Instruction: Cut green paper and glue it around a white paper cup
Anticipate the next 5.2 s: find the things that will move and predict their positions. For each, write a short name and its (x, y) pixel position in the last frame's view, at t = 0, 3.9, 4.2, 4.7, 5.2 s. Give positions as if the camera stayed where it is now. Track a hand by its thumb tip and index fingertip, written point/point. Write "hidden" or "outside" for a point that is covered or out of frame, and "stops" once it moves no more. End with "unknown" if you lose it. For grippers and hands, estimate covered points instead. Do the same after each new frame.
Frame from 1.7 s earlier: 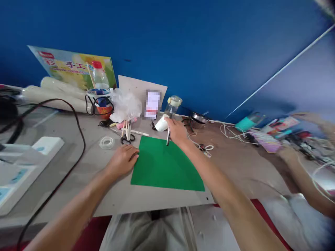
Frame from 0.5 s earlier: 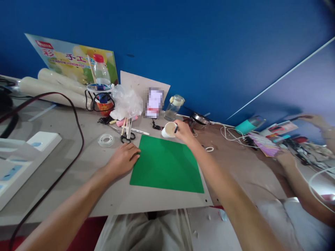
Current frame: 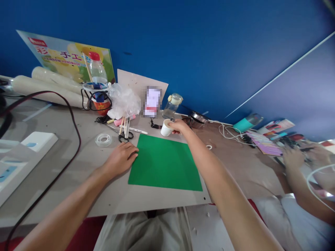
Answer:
green paper sheet: (165, 164) (130, 92) (132, 95) (163, 97) (166, 104)
black-handled scissors: (126, 134) (134, 147) (144, 151) (147, 152) (132, 153)
left hand: (137, 153)/(139, 153) (111, 124)/(111, 117) (112, 124)/(111, 119) (121, 130)/(121, 122) unknown
right hand: (168, 123)/(171, 126) (139, 149)/(135, 143) (151, 155)/(149, 151) (150, 158)/(143, 150) (130, 154)/(135, 154)

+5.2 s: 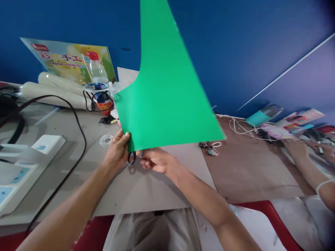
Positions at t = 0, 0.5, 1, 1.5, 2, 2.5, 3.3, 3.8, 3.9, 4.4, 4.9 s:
green paper sheet: (168, 101) (172, 108) (155, 101) (144, 99) (140, 110) (145, 116) (149, 117) (136, 115) (136, 111) (139, 113) (137, 115)
black-handled scissors: (132, 155) (132, 158) (156, 154) (153, 157) (151, 159) (156, 152) (158, 152) (159, 153) (159, 153) (156, 152) (156, 150)
right hand: (132, 155)/(137, 154) (134, 157)/(139, 155) (154, 163)/(151, 153) (151, 171)/(149, 158) (152, 174)/(148, 161) (154, 167)/(152, 152) (153, 162)/(153, 151) (153, 163)/(154, 150) (153, 165)/(154, 150) (149, 162)/(152, 151) (149, 157)/(150, 151)

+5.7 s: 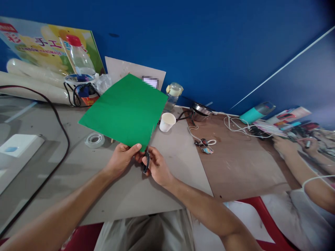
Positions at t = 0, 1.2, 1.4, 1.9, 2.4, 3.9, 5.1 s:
green paper sheet: (126, 112) (128, 113) (131, 112) (132, 115) (132, 115) (133, 114) (130, 115)
left hand: (142, 145)/(138, 157) (142, 146)/(138, 156) (142, 147)/(139, 156) (140, 147)/(136, 157) (141, 146)/(137, 158) (141, 146)/(135, 159) (136, 140)/(133, 157)

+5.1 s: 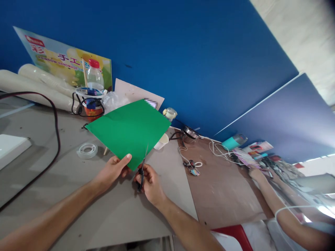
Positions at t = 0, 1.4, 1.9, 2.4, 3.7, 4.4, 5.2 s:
green paper sheet: (131, 130) hidden (137, 138) (140, 140) (145, 139) (146, 143) (147, 144)
black-handled scissors: (142, 169) (142, 170) (141, 172) (140, 173) (138, 175) stops
right hand: (135, 176)/(137, 168) (135, 177)/(137, 170) (134, 181)/(136, 171) (133, 184)/(135, 174) (131, 185)/(134, 176) (130, 187)/(131, 178) (129, 188)/(131, 178)

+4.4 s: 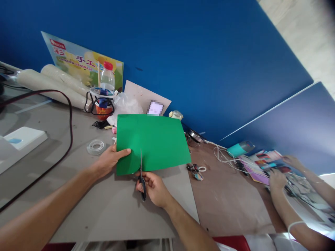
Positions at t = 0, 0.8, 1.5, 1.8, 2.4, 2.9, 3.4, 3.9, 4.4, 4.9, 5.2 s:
green paper sheet: (152, 143) (153, 144) (150, 142) (150, 142) (152, 147) (154, 148) (157, 148) (153, 144) (160, 146) stops
black-handled scissors: (141, 176) (141, 176) (143, 171) (144, 172) (144, 172) (143, 172) (142, 174) (144, 171) stops
left hand: (133, 150)/(133, 149) (133, 151)/(134, 149) (135, 150)/(135, 148) (135, 151)/(134, 148) (136, 154)/(136, 150) (136, 155)/(136, 152) (136, 155)/(135, 155) (136, 153)/(137, 150) (139, 158)/(141, 148) (137, 158)/(141, 150) (137, 158)/(141, 152)
right hand: (135, 185)/(136, 176) (134, 185)/(136, 177) (144, 176)/(138, 174) (146, 175)/(138, 175) (143, 178)/(138, 176) (142, 179)/(137, 175) (140, 182)/(136, 176) (142, 179)/(138, 173) stops

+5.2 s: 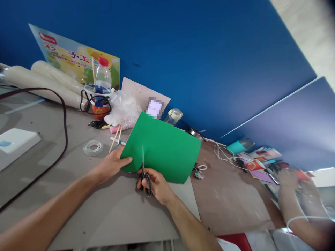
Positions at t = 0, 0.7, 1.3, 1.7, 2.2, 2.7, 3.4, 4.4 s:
green paper sheet: (161, 148) (164, 151) (168, 151) (169, 153) (174, 155) (175, 158) (177, 159) (159, 166)
black-handled scissors: (143, 172) (143, 172) (149, 168) (143, 169) (144, 169) (144, 170) (144, 171) (152, 170)
left hand: (137, 159)/(140, 152) (135, 161)/(137, 158) (136, 157)/(139, 150) (139, 157)/(136, 159) (138, 158)/(136, 160) (138, 159)/(134, 161) (138, 160)/(136, 163) (141, 144)/(131, 152)
right hand: (142, 179)/(138, 174) (141, 181)/(138, 175) (144, 175)/(140, 167) (138, 177)/(136, 169) (139, 177)/(138, 170) (140, 179)/(138, 171) (142, 181)/(139, 173) (164, 174)/(139, 171)

